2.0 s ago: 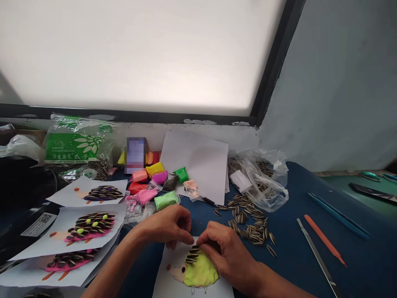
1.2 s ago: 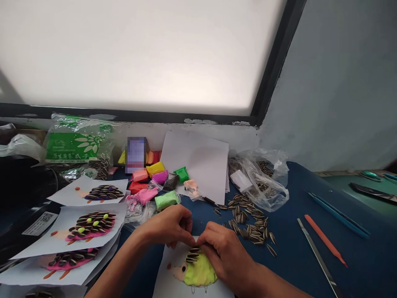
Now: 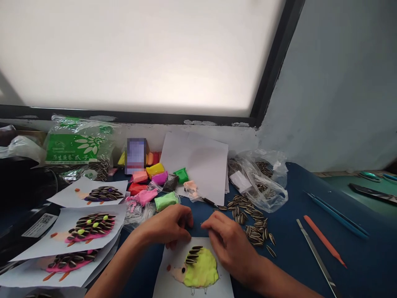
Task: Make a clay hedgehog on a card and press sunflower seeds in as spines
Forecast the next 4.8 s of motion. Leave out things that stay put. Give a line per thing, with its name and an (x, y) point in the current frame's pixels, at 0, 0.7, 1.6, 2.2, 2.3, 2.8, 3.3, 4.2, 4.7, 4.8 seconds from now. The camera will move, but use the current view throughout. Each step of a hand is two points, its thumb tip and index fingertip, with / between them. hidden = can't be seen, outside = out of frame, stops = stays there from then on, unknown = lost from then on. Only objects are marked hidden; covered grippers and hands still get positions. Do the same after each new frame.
white card with yellow clay hedgehog: (194, 271) (194, 271) (194, 271) (194, 271) (194, 271) (192, 261) stops
striped sunflower seed: hidden hidden hidden hidden hidden hidden (217, 216) (198, 247) (191, 259) (191, 258)
left hand: (187, 239)/(190, 229) (187, 234)/(188, 236) (180, 240)/(190, 235) (179, 240)/(186, 242) (179, 238)/(186, 241) (179, 232)/(185, 235) (197, 213)/(200, 215) (192, 212)/(195, 217) (188, 215)/(192, 220) (188, 214)/(192, 219)
right hand: (212, 228)/(202, 231) (218, 209)/(216, 211) (215, 220)/(211, 225) (211, 223)/(204, 223) (210, 223)/(203, 224) (215, 220)/(207, 217) (220, 214)/(219, 216) (204, 244)/(199, 250) (198, 258)/(193, 268) (198, 257)/(193, 268)

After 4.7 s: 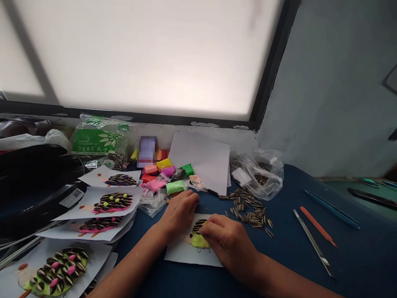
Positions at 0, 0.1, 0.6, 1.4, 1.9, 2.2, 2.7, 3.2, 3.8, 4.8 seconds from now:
striped sunflower seed: hidden hidden hidden hidden hidden (228, 198) (224, 204) (219, 211) (199, 241) (199, 241)
right hand: (205, 231)/(200, 240) (205, 231)/(200, 240) (204, 231)/(202, 243) (206, 233)/(204, 242) (228, 198)/(224, 202) (234, 200)/(231, 203) (230, 211)/(229, 214) (223, 208)/(219, 211) (208, 234)/(203, 245) (207, 235)/(206, 249)

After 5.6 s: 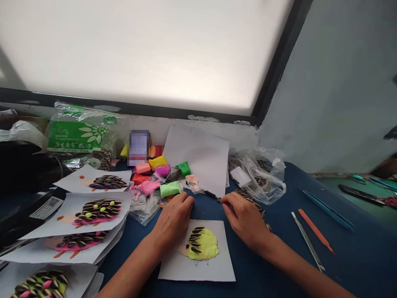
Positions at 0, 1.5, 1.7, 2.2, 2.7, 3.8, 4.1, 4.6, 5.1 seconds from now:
striped sunflower seed: hidden (222, 203) (221, 202) (224, 215) (201, 254) (194, 256) stops
right hand: (226, 203)/(220, 206) (226, 211)/(223, 211) (225, 212)/(220, 212) (226, 216)/(220, 217) (207, 253)/(201, 261) (201, 252)/(202, 266) (201, 250)/(202, 265) (209, 225)/(207, 234) (204, 226)/(192, 230)

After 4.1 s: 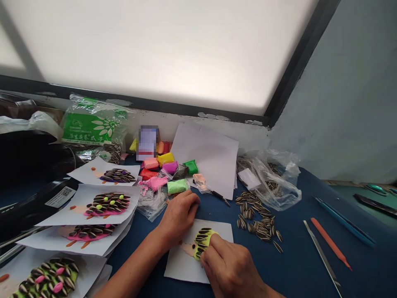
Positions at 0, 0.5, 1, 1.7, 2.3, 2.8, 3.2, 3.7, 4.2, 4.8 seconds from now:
left hand: (196, 202)/(200, 207) (196, 202)/(200, 207) (195, 203)/(200, 208) (195, 207)/(205, 201) (200, 213)/(211, 201) stops
right hand: (208, 253)/(208, 268) (217, 227)/(214, 236) (211, 227)/(198, 230) (208, 229)/(200, 233) (208, 227)/(202, 232) (213, 228)/(202, 230) (216, 233)/(204, 234) (216, 234)/(206, 235) (215, 236)/(199, 230) (205, 232)/(199, 238)

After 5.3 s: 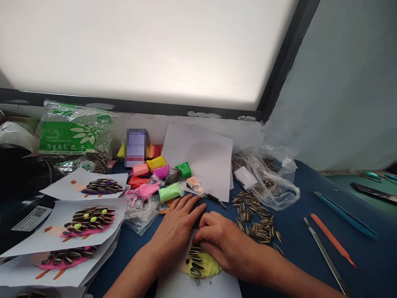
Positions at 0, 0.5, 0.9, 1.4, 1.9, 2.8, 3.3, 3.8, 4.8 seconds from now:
right hand: (200, 244)/(193, 249) (209, 240)/(194, 239) (203, 239)/(193, 245) (202, 239)/(194, 245) (201, 238)/(197, 245) (205, 238)/(202, 245) (205, 238)/(203, 245) (202, 238)/(201, 246) (208, 241)/(200, 246)

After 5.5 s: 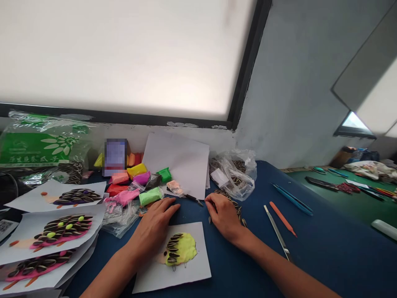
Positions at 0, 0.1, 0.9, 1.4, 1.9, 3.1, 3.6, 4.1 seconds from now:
striped sunflower seed: hidden hidden hidden hidden hidden (194, 214) (182, 233) (181, 232)
left hand: (165, 213)/(180, 205) (164, 212)/(179, 207) (163, 213)/(178, 209) (164, 213)/(178, 208) (164, 211)/(178, 208) (171, 218)/(175, 220) stops
right hand: (208, 201)/(205, 206) (207, 202)/(204, 205) (200, 232)/(185, 237) (200, 231)/(184, 234) (203, 232)/(187, 235) (198, 213)/(196, 216) (189, 229)/(182, 233) (187, 231)/(181, 235)

